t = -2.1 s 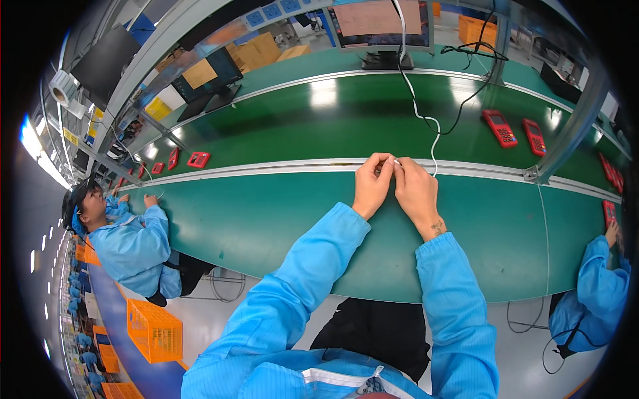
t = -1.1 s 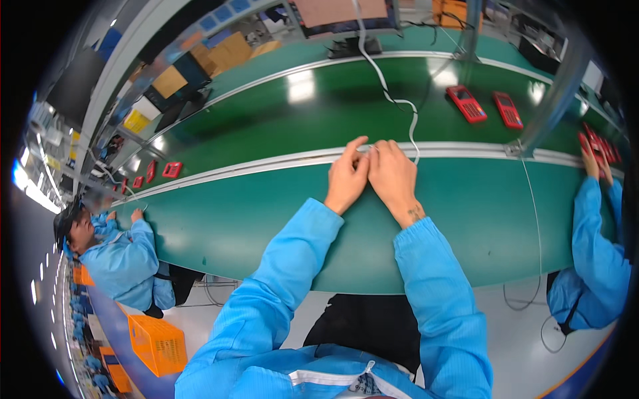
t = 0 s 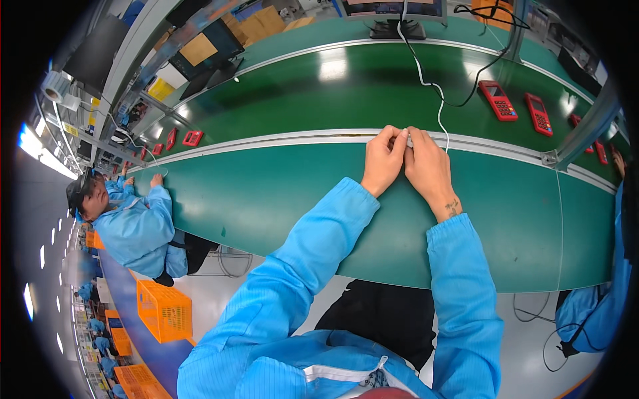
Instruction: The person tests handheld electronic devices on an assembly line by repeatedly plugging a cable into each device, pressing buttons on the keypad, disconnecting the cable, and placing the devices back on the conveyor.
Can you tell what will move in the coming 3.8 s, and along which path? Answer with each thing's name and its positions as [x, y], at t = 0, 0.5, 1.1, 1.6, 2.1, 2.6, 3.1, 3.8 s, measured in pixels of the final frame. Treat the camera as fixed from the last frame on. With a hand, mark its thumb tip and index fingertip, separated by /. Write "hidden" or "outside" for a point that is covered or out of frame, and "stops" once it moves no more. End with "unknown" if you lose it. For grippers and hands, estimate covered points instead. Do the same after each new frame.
white charging cable: [423, 83] [415, 82] [407, 75] [455, 58] [435, 57] [449, 68] [405, 77] [420, 76]
red handheld keypad terminal: [498, 101] [498, 101] [498, 101] [502, 100] [492, 95] [462, 96] [414, 113] [442, 141]
left hand: [406, 133]/[403, 142] [405, 133]/[400, 145] [391, 128]/[394, 130] [393, 149]/[396, 132] [391, 135]/[389, 114] [400, 117]/[416, 116] [361, 111]/[395, 102] [386, 105]/[418, 105]
right hand: [409, 148]/[410, 134] [406, 148]/[407, 145] [406, 142]/[410, 133] [459, 111]/[489, 104] [458, 107]/[482, 109] [438, 124]/[462, 115] [409, 138]/[427, 127] [416, 163]/[425, 160]

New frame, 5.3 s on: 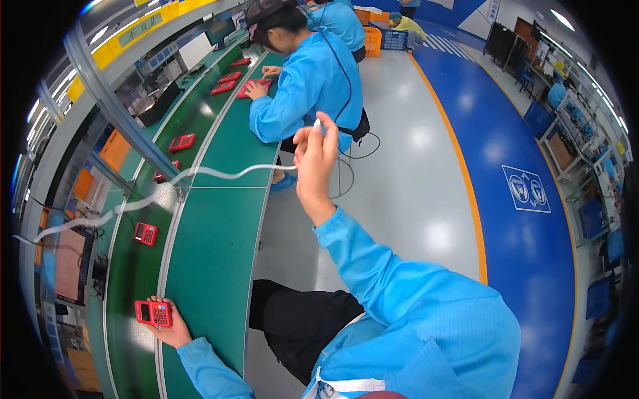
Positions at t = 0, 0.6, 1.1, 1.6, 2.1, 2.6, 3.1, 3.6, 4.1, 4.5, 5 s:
white charging cable: [160, 194] [120, 326] [126, 301] [129, 299] [124, 300] [126, 286] [125, 290] [120, 288] stops
red handheld keypad terminal: [154, 313] [146, 312] [136, 314] stops
left hand: [144, 317]/[147, 298] [142, 324]/[138, 303] [138, 328]/[132, 303] [141, 328]/[134, 303] stops
right hand: [317, 124]/[314, 117] [158, 301]/[163, 300] [161, 303]/[161, 303] [162, 303]/[164, 305] [162, 300]/[168, 306] [161, 301]/[165, 298] stops

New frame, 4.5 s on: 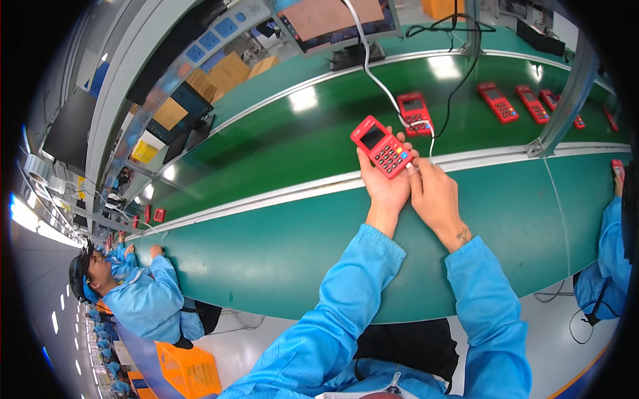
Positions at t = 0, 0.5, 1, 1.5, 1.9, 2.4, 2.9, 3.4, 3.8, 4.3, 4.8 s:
white charging cable: [389, 97] [384, 97] [383, 95] [383, 96] [386, 95] [396, 101] [430, 101] [486, 77] [443, 97] [397, 116] [397, 116]
red handheld keypad terminal: [381, 147] [381, 148] [381, 148] [381, 148] [380, 148] [378, 147] [285, 152] [277, 157] [263, 175] stops
red handheld keypad terminal: [498, 103] [498, 103] [498, 103] [498, 103] [498, 103] [498, 103] [498, 103] [465, 106] [421, 127] [368, 154] [370, 154]
right hand: [413, 171]/[416, 167] [411, 172]/[414, 167] [411, 172]/[414, 164] [411, 173]/[413, 157] [410, 168]/[413, 170] [409, 171]/[412, 170] [436, 157]/[447, 160] [460, 120]/[484, 124] [418, 142]/[443, 146] [405, 166]/[407, 164] [401, 172]/[399, 174]

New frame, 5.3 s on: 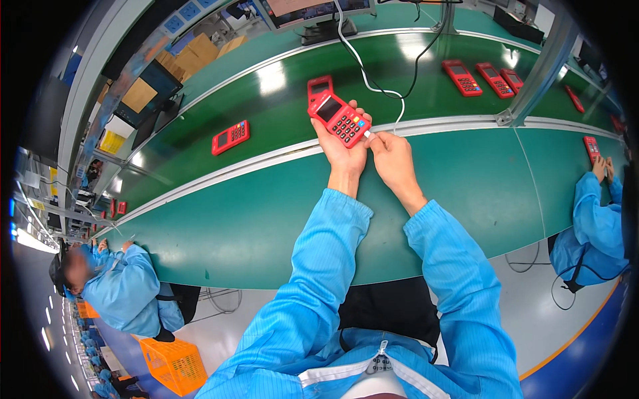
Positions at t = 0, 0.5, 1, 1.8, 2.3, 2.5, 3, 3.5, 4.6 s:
white charging cable: [365, 82] [365, 76] [326, 52] [351, 68] [366, 77] [368, 74] [366, 75] [364, 75] [362, 79]
red handheld keypad terminal: [339, 119] [349, 115] [350, 126] [346, 126] [338, 127] [340, 125] [337, 125] [337, 127] [342, 122]
left hand: [311, 117]/[339, 100] [310, 110]/[339, 92] [311, 107]/[339, 94] [319, 113]/[350, 99] [323, 113]/[353, 99] [323, 112]/[354, 99] [324, 112]/[357, 101] stops
right hand: [371, 135]/[369, 143] [383, 123]/[382, 127] [386, 118]/[385, 128] [370, 142]/[372, 146] stops

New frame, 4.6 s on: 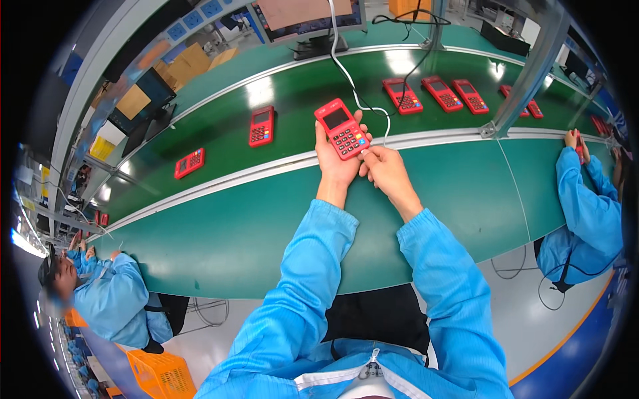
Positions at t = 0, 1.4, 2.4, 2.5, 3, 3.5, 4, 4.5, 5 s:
white charging cable: [354, 92] [444, 70] [370, 94] [367, 93] [363, 94] [359, 93] [350, 93] [339, 76] [339, 71]
red handheld keypad terminal: [341, 129] [312, 116] [308, 126] stops
red handheld keypad terminal: [442, 94] [430, 98] [349, 133] [350, 133] [353, 131] [353, 131] [349, 125] stops
left hand: [316, 122]/[352, 113] [302, 120]/[286, 115] [324, 134]/[353, 117] [323, 134]/[353, 117] [327, 129]/[361, 116] [326, 129]/[363, 116] [325, 117]/[357, 106] [338, 108]/[366, 101] [338, 112]/[366, 107]
right hand: [363, 153]/[359, 161] [428, 108]/[449, 110] [390, 143]/[387, 146] [385, 148]/[381, 153] [382, 153]/[376, 159] [380, 152]/[375, 161] [371, 159]/[377, 155] [369, 147]/[373, 143] [369, 149]/[373, 153]

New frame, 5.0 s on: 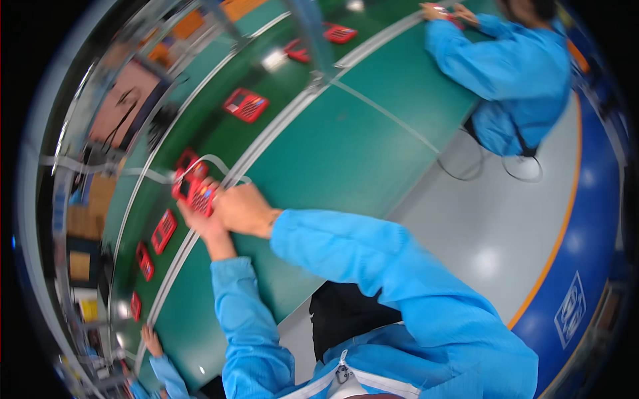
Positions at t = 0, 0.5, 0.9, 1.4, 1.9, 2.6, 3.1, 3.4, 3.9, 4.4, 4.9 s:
white charging cable: [150, 175] [150, 177] [148, 177] [156, 170] [180, 160] [179, 129] [177, 137] [153, 151] [145, 168] [152, 157] [142, 162]
red handheld keypad terminal: [195, 191] [200, 194] [197, 189] [199, 186] [207, 183] [210, 172] [212, 172] [204, 194] [193, 206] [195, 186] [197, 182]
left hand: [178, 197]/[195, 172] [181, 199]/[195, 173] [181, 194]/[196, 168] [180, 195]/[198, 167] [187, 194]/[204, 166] [192, 185]/[208, 157] [195, 184]/[214, 156] [188, 218]/[203, 205] unknown
right hand: [215, 207]/[224, 204] [221, 204]/[230, 202] [223, 198]/[231, 197] [225, 195]/[232, 189] [233, 191]/[239, 184] [240, 177]/[242, 172] [226, 193]/[236, 156] [217, 206]/[228, 195] [211, 213]/[222, 216] [207, 196]/[226, 201] [208, 203]/[223, 181]

